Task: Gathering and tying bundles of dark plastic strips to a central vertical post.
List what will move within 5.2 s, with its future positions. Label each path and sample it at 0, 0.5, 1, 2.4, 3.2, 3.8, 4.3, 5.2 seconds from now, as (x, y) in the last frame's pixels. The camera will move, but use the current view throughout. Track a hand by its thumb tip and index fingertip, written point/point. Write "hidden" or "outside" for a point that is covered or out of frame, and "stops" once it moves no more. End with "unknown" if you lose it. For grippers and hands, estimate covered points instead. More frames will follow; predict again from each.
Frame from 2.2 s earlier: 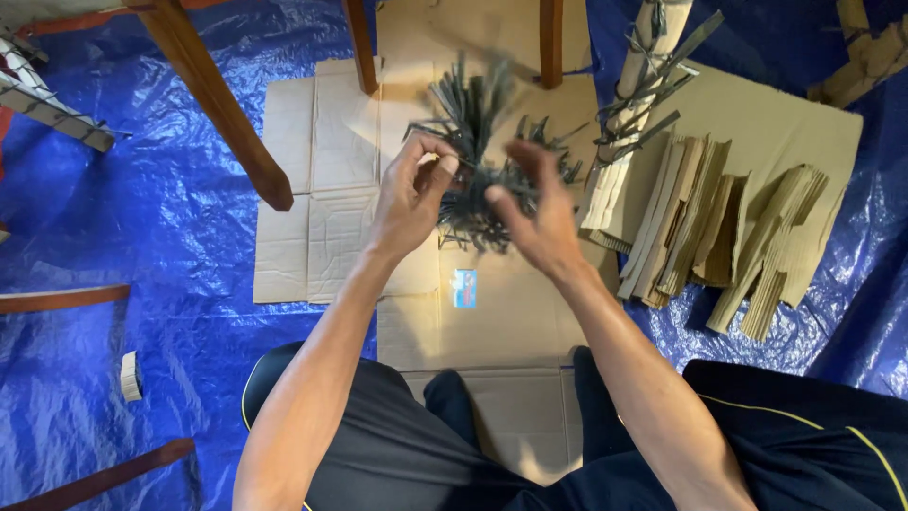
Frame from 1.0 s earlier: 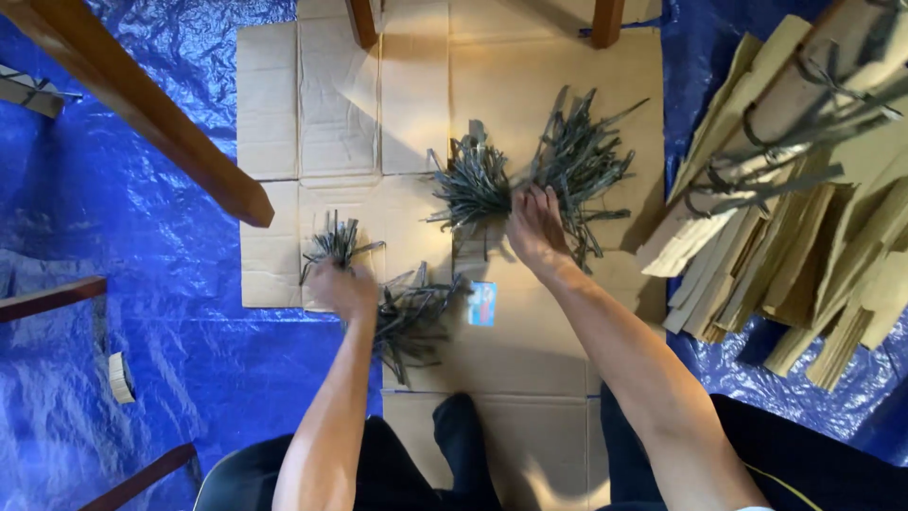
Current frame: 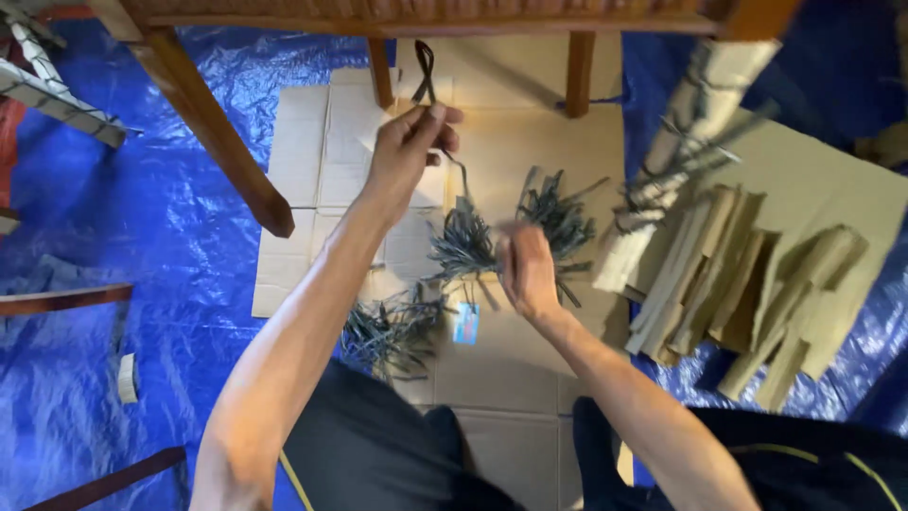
single dark plastic strip: (433, 106) (580, 215) (603, 185) (584, 228) (592, 237) (577, 233) (582, 230) (585, 219)
left hand: (442, 115)/(460, 126) (571, 212)/(575, 215) (522, 214)/(525, 199) (536, 243)/(527, 248) (570, 233)/(565, 236) (562, 232)/(554, 244) (558, 230)/(560, 232) (548, 218)/(551, 223)
right hand: (504, 249)/(501, 233) (644, 157)/(616, 169) (628, 192)/(613, 192) (589, 235)/(588, 228) (571, 249)/(567, 233) (577, 242)/(574, 227) (589, 233)/(588, 224) (592, 227)/(592, 224)

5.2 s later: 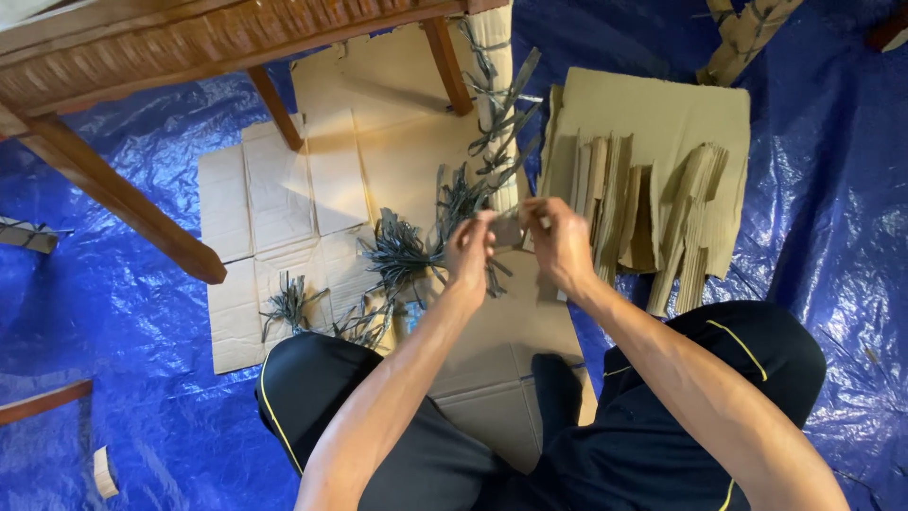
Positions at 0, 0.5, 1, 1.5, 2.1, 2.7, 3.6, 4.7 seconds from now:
larger bundle of dark plastic strips: (430, 248) (430, 248) (430, 248) (430, 248) (430, 248) (430, 248) (432, 248) (387, 231)
single dark plastic strip: (508, 213) (509, 210) (501, 210) (492, 209) (486, 212) (481, 219) (470, 208) (470, 208)
left hand: (489, 217)/(495, 221) (456, 206)/(469, 210) (463, 211)/(476, 216) (500, 208)/(497, 206) (494, 221)/(494, 208) (495, 214)/(502, 212) (446, 256)/(445, 254) (391, 234)/(369, 224)
right hand: (526, 219)/(525, 216) (539, 205)/(536, 217) (518, 210)/(517, 206) (505, 224)/(504, 214) (508, 222)/(506, 209) (507, 222)/(516, 217) (527, 234)/(539, 210) (470, 222)/(473, 217)

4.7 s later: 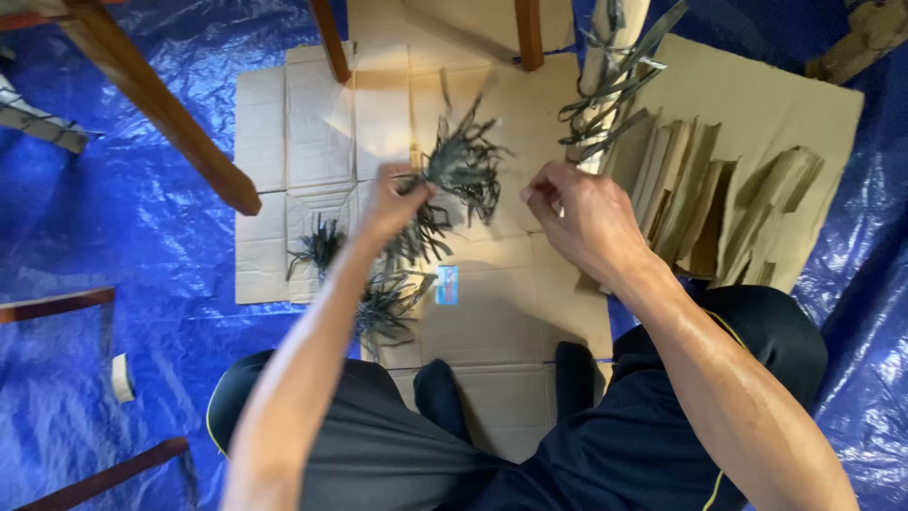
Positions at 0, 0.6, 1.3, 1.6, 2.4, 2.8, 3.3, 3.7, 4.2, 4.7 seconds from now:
larger bundle of dark plastic strips: (428, 185) (347, 167) (407, 189) (398, 187) (351, 220) stops
single dark plastic strip: hidden hidden (498, 176) (563, 120) (562, 197) (563, 194) (563, 203) (555, 226) (550, 229) (569, 233)
left hand: (431, 187)/(407, 172) (351, 168)/(366, 163) (415, 189)/(422, 183) (395, 188)/(401, 186) (547, 206)/(542, 190) (535, 198)/(544, 162) (528, 202)/(530, 197) (530, 220)/(526, 221) (544, 241)/(539, 238) (572, 236)/(560, 234)
right hand: (534, 192)/(536, 186) (502, 199)/(502, 191) (510, 179)/(513, 191) (628, 117)/(616, 137) (591, 186)/(585, 182) (593, 195)/(580, 194) (598, 197)/(592, 186) (587, 232)/(574, 229) (562, 230)/(559, 218) (567, 242)/(561, 229)

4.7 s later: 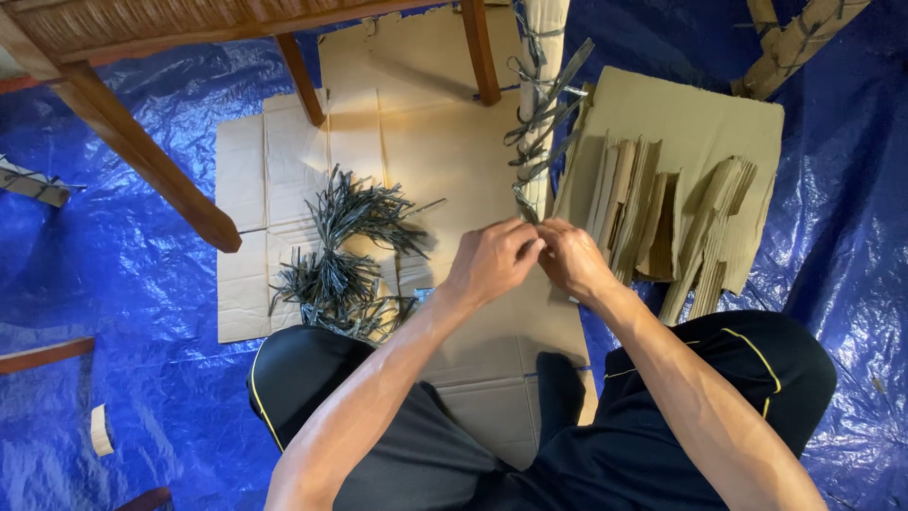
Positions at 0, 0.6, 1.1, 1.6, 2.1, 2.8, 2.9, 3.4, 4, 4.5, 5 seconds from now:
single dark plastic strip: (541, 241) (521, 233) stops
left hand: (541, 241)/(532, 242) (516, 235)/(516, 236) (504, 231)/(507, 233) (479, 211)/(484, 214) (482, 213)/(486, 216) (481, 219)/(484, 223) (482, 219)/(484, 221) (520, 245)/(524, 233) (516, 242)/(517, 225) (520, 228)/(523, 235) (523, 237)/(523, 226)
right hand: (541, 251)/(534, 240) (528, 244)/(530, 235) (546, 236)/(550, 230) (572, 229)/(571, 230) (546, 226)/(545, 228) (553, 226)/(553, 225) (549, 229)/(549, 227) (528, 241)/(526, 233) (528, 241)/(527, 229) (531, 242)/(532, 234) (536, 243)/(537, 234)

